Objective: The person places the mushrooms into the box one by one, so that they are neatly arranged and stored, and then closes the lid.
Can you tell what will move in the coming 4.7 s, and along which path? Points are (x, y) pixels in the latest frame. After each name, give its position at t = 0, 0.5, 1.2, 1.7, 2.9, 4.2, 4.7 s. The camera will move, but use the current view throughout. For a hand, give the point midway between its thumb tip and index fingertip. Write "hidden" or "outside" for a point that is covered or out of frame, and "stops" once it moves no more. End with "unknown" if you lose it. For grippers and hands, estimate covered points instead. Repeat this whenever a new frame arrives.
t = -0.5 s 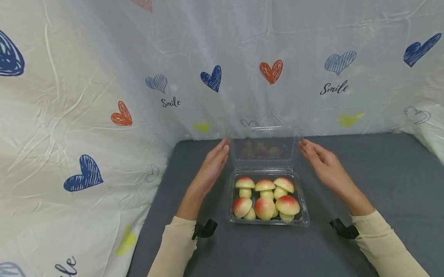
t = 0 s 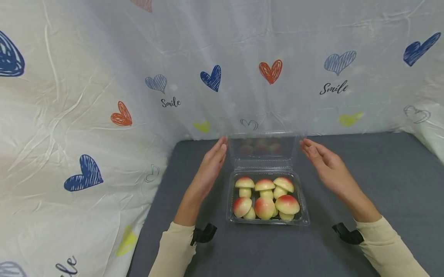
clear plastic clamshell box lid: (264, 147) (264, 150) (265, 152) (266, 157) (266, 168) (267, 178) (267, 183)
left hand: (224, 141) (222, 144) (222, 151) (222, 157) (223, 171) (224, 183) (227, 189)
right hand: (304, 145) (307, 148) (310, 156) (310, 162) (312, 174) (310, 192) (308, 197)

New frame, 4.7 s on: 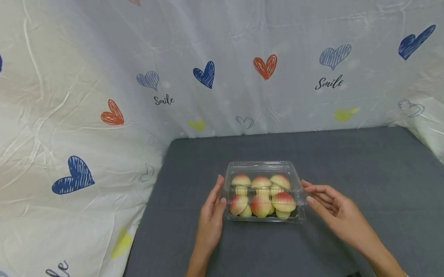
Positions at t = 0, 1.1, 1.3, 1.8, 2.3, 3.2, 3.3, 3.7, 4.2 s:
clear plastic clamshell box lid: (263, 182) (262, 191) stops
left hand: (222, 188) (222, 200) (223, 201) (222, 203) (226, 218) stops
right hand: (304, 195) (299, 207) (299, 210) (300, 219) (299, 221) (301, 223) (300, 224) (300, 223) (300, 218)

